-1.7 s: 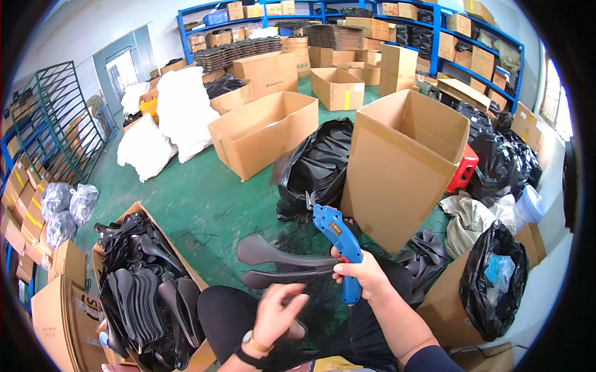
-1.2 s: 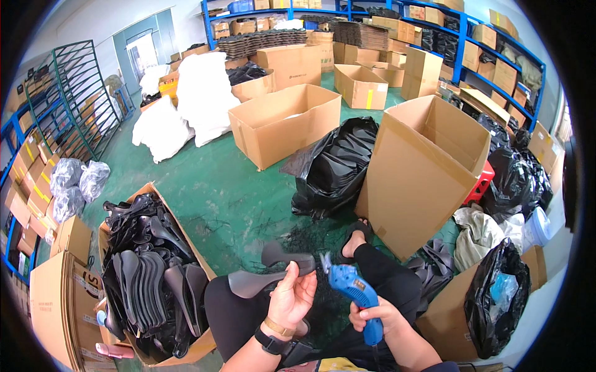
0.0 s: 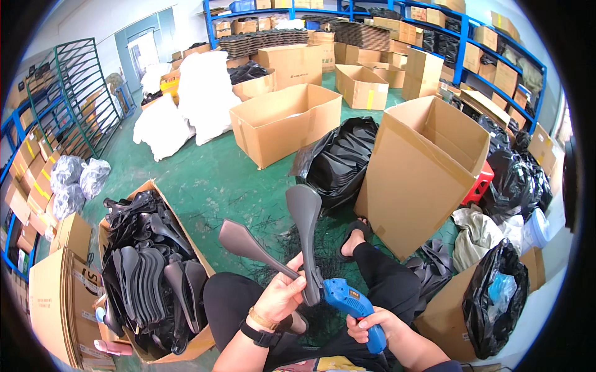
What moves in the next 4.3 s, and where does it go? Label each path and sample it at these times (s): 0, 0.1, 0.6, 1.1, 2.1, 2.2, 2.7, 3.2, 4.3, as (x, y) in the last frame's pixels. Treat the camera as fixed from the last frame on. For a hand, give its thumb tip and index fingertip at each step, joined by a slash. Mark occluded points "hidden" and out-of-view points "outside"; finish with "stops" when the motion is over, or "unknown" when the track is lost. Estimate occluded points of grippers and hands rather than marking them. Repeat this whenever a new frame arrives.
blue electric scissors: (354, 304) (353, 297) (361, 252) (353, 241) (350, 302) (350, 301) (349, 255) (349, 239) (338, 311)
black split bicycle saddle cover: (291, 251) (292, 253) (296, 266) (328, 282) (304, 265) (305, 267) (299, 260) (299, 255) (265, 254)
left hand: (304, 277)/(307, 250) (304, 281)/(310, 254) (308, 294)/(314, 269) (312, 281)/(309, 271) (292, 250)/(306, 255) (298, 254)/(311, 258) (316, 266)/(321, 264) (290, 274)/(285, 267) (261, 251)/(284, 248)
right hand: (364, 325)/(354, 324) (363, 320)/(352, 318) (361, 277)/(354, 273) (347, 270)/(348, 256) (358, 324)/(349, 322) (358, 324)/(349, 322) (350, 283)/(344, 277) (343, 271)/(345, 258) (348, 332)/(340, 331)

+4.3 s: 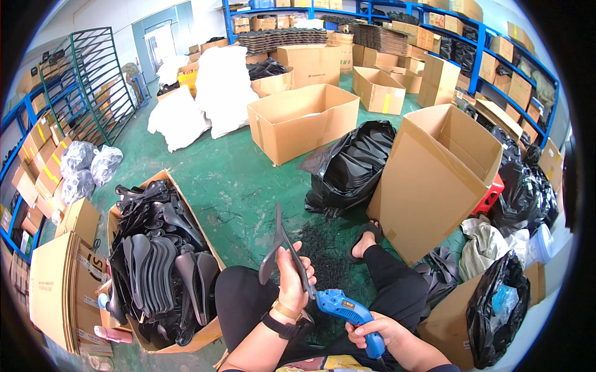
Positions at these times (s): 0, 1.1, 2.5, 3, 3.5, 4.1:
blue electric scissors: (350, 310) (353, 293) (375, 281) (460, 215) (395, 247) (343, 264)
black split bicycle saddle cover: (283, 249) (307, 257) (326, 281) (464, 140) hidden hidden
black split bicycle saddle cover: (198, 279) (198, 279) (198, 279) (198, 279) (204, 277) (253, 254)
left hand: (280, 247)/(301, 245) (311, 260)/(318, 247) (296, 290)/(292, 272) (207, 308)/(187, 286) (215, 300)/(211, 302) (290, 278)/(287, 265)
right hand: (359, 331)/(350, 330) (361, 317)/(351, 316) (385, 304)/(375, 291) (459, 230)/(449, 216) (397, 271)/(389, 261) (348, 291)/(342, 280)

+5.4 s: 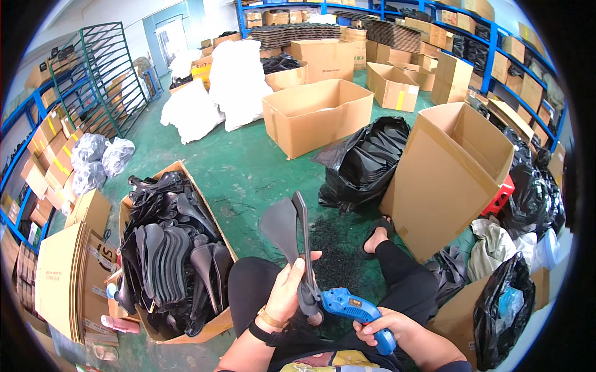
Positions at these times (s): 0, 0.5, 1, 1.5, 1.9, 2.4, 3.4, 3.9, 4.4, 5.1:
blue electric scissors: (358, 308) (355, 280) (351, 285) (352, 303) (354, 299) (362, 278) (374, 250) (385, 233) (395, 276) (379, 294)
black split bicycle saddle cover: (296, 246) (303, 253) (302, 263) (299, 282) (311, 299) (313, 300) (319, 291) (337, 264) (326, 255) (328, 259)
left hand: (301, 260)/(318, 255) (308, 267)/(323, 264) (312, 268)/(327, 263) (285, 255)/(304, 261) (299, 267)/(317, 276) (306, 268)/(325, 280) (323, 276)/(330, 281) (356, 296)/(354, 267) (325, 249)/(333, 263) (332, 261)/(340, 267)
right hand: (367, 330)/(358, 329) (361, 305)/(353, 303) (344, 301)/(339, 292) (363, 325)/(356, 322) (363, 322)/(355, 319) (369, 305)/(360, 302) (374, 280)/(367, 272) (375, 267)/(381, 251) (399, 299)/(388, 296) (385, 320)/(375, 317)

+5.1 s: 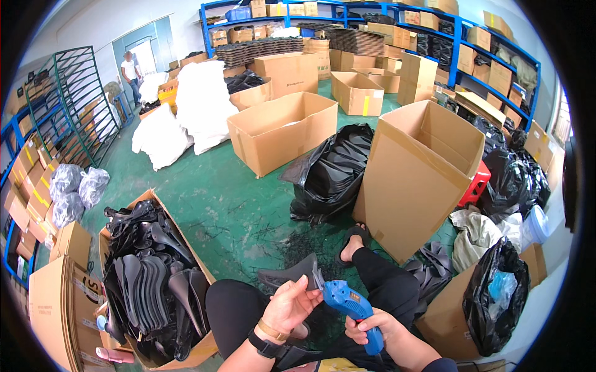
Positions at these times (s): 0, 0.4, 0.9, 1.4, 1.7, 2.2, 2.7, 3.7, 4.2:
blue electric scissors: (354, 303) (361, 278) (345, 262) (351, 286) (340, 309) (341, 305) (341, 294) (337, 298) (333, 305)
black split bicycle saddle cover: (293, 276) (280, 269) (298, 274) (255, 257) (264, 259) (284, 263) (301, 283) (302, 291) (272, 265)
left hand: (300, 277)/(309, 282) (301, 277)/(306, 267) (323, 293)/(322, 276) (263, 266)/(256, 251) (268, 268)/(262, 250) (279, 271)/(285, 257) (296, 290)/(304, 279) (302, 296)/(309, 300) (265, 252)/(281, 257)
right hand: (363, 328)/(353, 326) (369, 302)/(360, 299) (348, 291)/(346, 283) (358, 308)/(349, 305) (350, 331)/(343, 328) (353, 326)/(345, 325) (349, 318)/(341, 316) (334, 303)/(337, 304) (331, 310)/(335, 311)

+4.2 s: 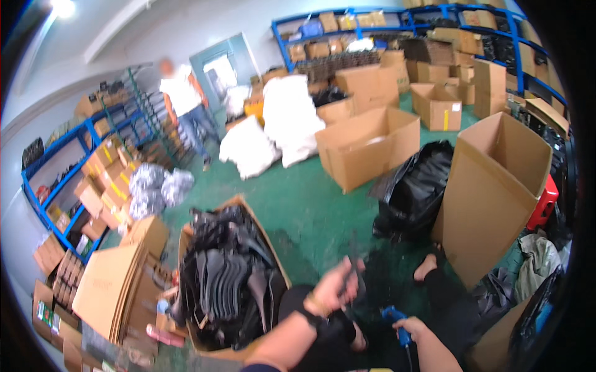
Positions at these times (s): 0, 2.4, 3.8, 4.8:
black split bicycle saddle cover: (352, 274) (316, 252) (374, 279) (378, 299)
left hand: (348, 261)/(361, 267) (320, 250)/(323, 257) (369, 293)/(368, 291) (370, 312)/(369, 307)

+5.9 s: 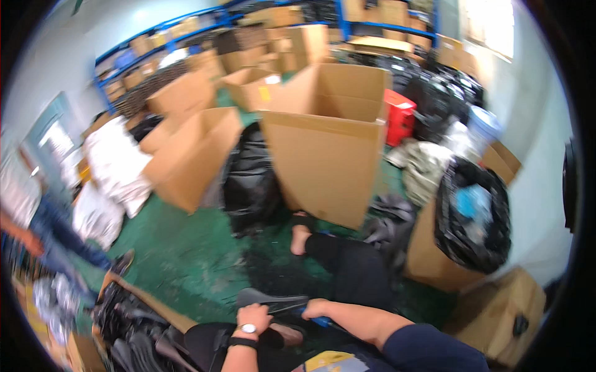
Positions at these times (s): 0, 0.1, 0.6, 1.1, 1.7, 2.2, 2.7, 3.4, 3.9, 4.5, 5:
blue electric scissors: (319, 319) (314, 320) (305, 322) (318, 320) (321, 314) (312, 301) (318, 305) (286, 313) hidden hidden (306, 289)
black split bicycle saddle cover: (270, 302) (265, 303) (262, 304) (272, 304) (274, 302) (263, 280) (265, 280) (264, 291) (270, 291) (261, 279) (255, 277)
left hand: (271, 318)/(264, 313) (268, 320)/(260, 315) (265, 321)/(258, 314) (276, 322)/(269, 316) (272, 314)/(272, 313) (267, 304)/(262, 297) (269, 306)/(264, 299) (273, 314)/(266, 301) (274, 316)/(266, 302) (272, 302)/(262, 289) (266, 303)/(257, 287)
right hand: (306, 319)/(310, 315) (305, 320)/(306, 316) (300, 321)/(300, 318) (307, 323)/(314, 316) (311, 320)/(320, 312) (306, 308)/(312, 308) (308, 310)/(316, 309) (300, 320)/(299, 316) (292, 325)/(292, 321) (282, 325)/(281, 322) (302, 296)/(302, 296)

